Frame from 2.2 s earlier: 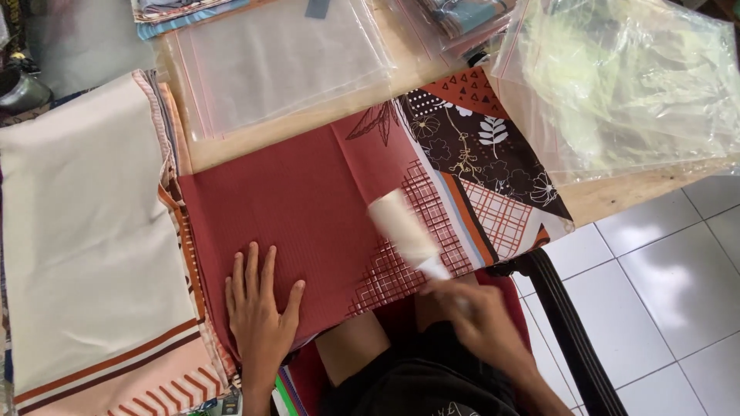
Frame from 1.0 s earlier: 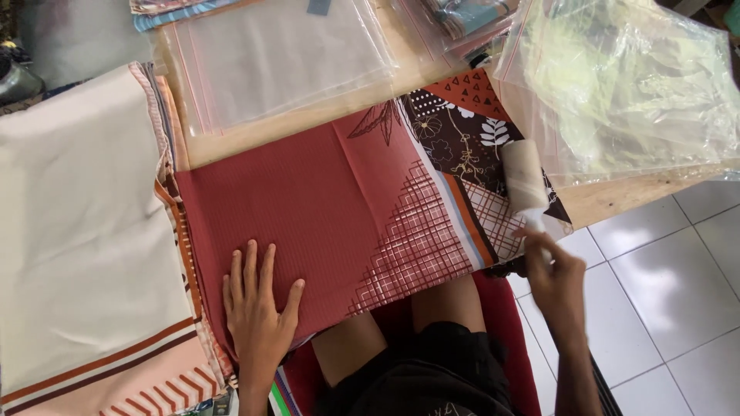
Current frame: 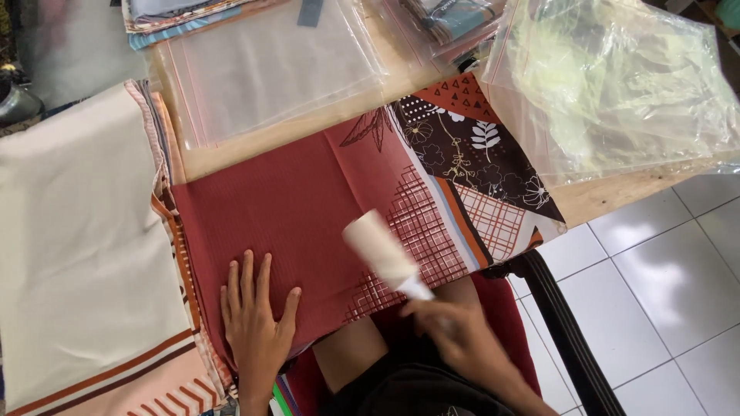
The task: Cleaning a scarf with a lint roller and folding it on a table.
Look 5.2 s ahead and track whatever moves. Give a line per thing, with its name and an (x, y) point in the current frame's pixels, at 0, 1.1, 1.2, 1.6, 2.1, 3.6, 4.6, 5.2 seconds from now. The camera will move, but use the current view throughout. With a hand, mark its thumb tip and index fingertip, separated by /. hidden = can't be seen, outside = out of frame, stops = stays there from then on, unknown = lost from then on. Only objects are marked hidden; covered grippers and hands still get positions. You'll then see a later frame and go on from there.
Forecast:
white lint roller: (384, 253) (465, 204) (514, 189) (414, 233) (484, 196) (418, 201) (443, 198) (400, 237)
left hand: (298, 290)/(268, 255) (297, 291)/(267, 255) (297, 291)/(266, 255) (296, 290)/(267, 255) (297, 291)/(267, 255) (345, 213)/(324, 175) (339, 207)/(321, 172) (337, 206)/(320, 168)
right hand: (429, 308)/(408, 311) (492, 265)/(471, 258) (526, 247)/(507, 243) (457, 292)/(430, 282) (507, 264)/(483, 259) (447, 269)/(430, 255) (471, 256)/(457, 246) (443, 300)/(422, 281)

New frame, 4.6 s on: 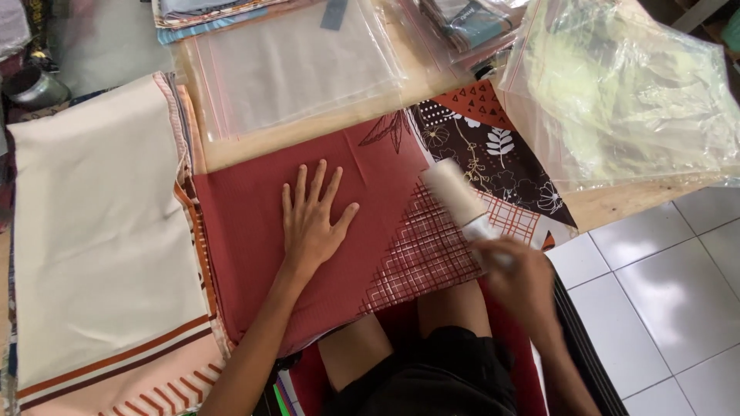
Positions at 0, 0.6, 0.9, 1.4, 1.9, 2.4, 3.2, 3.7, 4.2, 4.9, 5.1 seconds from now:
white lint roller: (458, 200) (415, 236) (542, 189) (481, 205) (438, 192) (322, 244) (273, 240) (269, 262) (270, 263) (280, 200) (284, 287)
left hand: (357, 204)/(340, 169) (355, 203)/(340, 166) (356, 205)/(339, 166) (358, 206)/(340, 167) (325, 196)/(323, 168) (257, 166)/(264, 152) (241, 154)/(256, 145) stops
right hand: (485, 258)/(471, 247) (456, 300)/(435, 280) (538, 250)/(525, 237) (502, 268)/(490, 259) (467, 253)/(476, 229) (361, 235)/(353, 220) (321, 241)/(309, 228) (318, 259)/(307, 246) (321, 255)/(308, 246) (324, 214)/(315, 202) (327, 267)/(314, 258)

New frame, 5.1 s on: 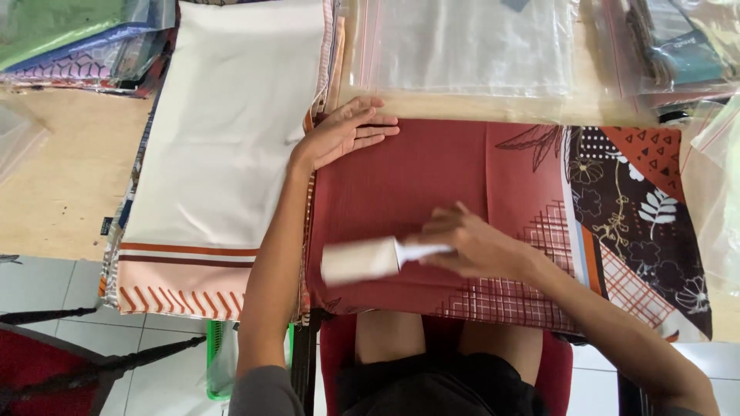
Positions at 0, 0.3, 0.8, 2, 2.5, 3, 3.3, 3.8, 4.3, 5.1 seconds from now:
white lint roller: (370, 259) (446, 168) (456, 279) (649, 239) (648, 259) (569, 267) (671, 269) (685, 282) (594, 260) (657, 205)
left hand: (375, 111)/(385, 105) (434, 145)/(445, 125) (436, 154)/(454, 131) (462, 201)/(468, 147) (466, 214)/(470, 147) (465, 215)/(469, 147) (465, 215)/(468, 147) (465, 215)/(468, 146) (464, 214)/(467, 148) (468, 218)/(467, 152)
right hand: (419, 259)/(408, 244) (494, 197)/(483, 182) (516, 287)/(496, 259) (622, 302)/(609, 293) (624, 325)/(613, 309) (583, 334)/(562, 322) (639, 333)/(620, 319) (640, 340)/(630, 325) (585, 327)/(575, 312) (611, 257)/(604, 248)

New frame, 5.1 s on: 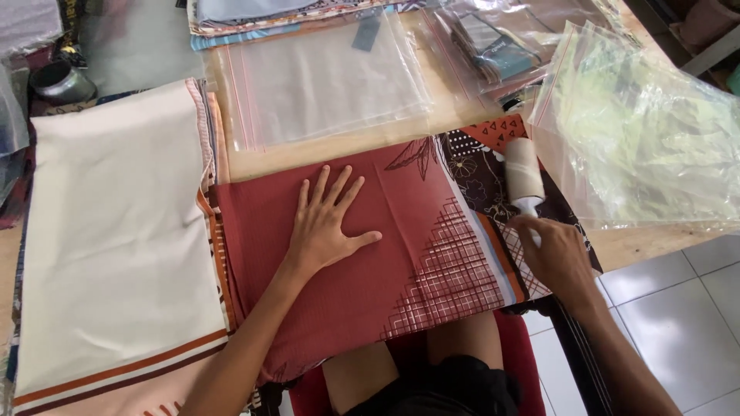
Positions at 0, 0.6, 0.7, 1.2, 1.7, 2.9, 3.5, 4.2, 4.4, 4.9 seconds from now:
white lint roller: (524, 177) (516, 139) (499, 140) (496, 137) (463, 169) (539, 213) (571, 222) (565, 227) (482, 257) (447, 259)
left hand: (383, 239)/(362, 181) (382, 238)/(362, 179) (383, 238)/(362, 180) (382, 239)/(362, 179) (383, 238)/(363, 179) (380, 236)/(362, 177) (382, 241)/(365, 183) (407, 283)/(404, 210) stops
right hand: (510, 231)/(502, 224) (508, 192)/(498, 188) (497, 195)/(488, 193) (503, 189)/(490, 183) (484, 221)/(475, 221) (546, 277)/(531, 267) (565, 288)/(554, 281) (559, 298)/(545, 290) (524, 311)/(508, 311) (499, 331)/(484, 327)

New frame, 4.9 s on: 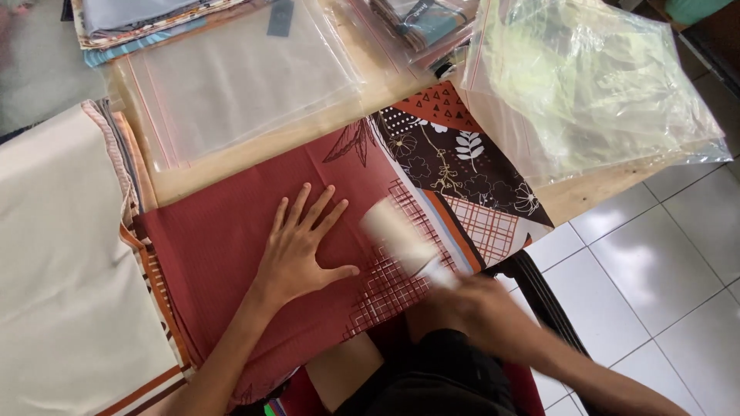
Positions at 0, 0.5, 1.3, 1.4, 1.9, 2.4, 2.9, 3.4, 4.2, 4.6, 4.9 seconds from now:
white lint roller: (404, 242) (516, 188) (445, 123) (417, 105) (371, 103) (351, 124) (245, 255) (237, 247) (228, 312) (229, 305) (215, 265)
left hand: (361, 272)/(347, 200) (361, 273)/(346, 200) (209, 203)/(206, 173) (187, 208)/(189, 187) (190, 201)/(188, 199) (191, 198)/(189, 189) (191, 197)/(195, 187) (178, 197)/(193, 189) (170, 205)/(187, 182) stops
right hand: (464, 304)/(449, 303) (524, 258)/(506, 250) (473, 169)/(487, 146) (441, 142)/(447, 124) (400, 97)/(399, 97) (373, 140)/(379, 133) (297, 243)/(287, 233) (301, 246)/(275, 232) (287, 290)/(274, 284) (287, 280)/(273, 277) (276, 244)/(251, 241)

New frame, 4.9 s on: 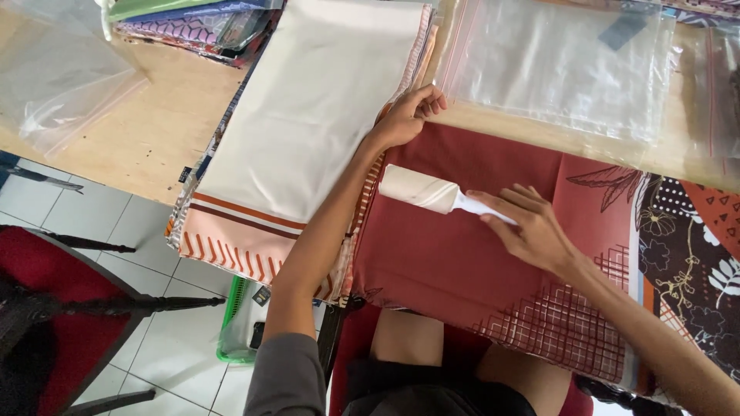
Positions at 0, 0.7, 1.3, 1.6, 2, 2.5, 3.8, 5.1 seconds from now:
white lint roller: (427, 191) (435, 171) (430, 156) (447, 126) (437, 127) (441, 125) (415, 180) (478, 161)
left hand: (418, 119)/(445, 109) (432, 90)/(439, 85) (457, 303)/(470, 261) (456, 301)/(464, 257) (456, 302)/(464, 256) (457, 300)/(463, 250) (432, 275)/(405, 228) (436, 281)/(409, 235)
right hand: (482, 214)/(468, 196) (488, 206)/(479, 180) (479, 182)/(474, 165) (495, 161)/(488, 143) (484, 158)/(474, 144) (489, 154)/(478, 135) (470, 187)/(465, 175) (525, 201)/(518, 187)

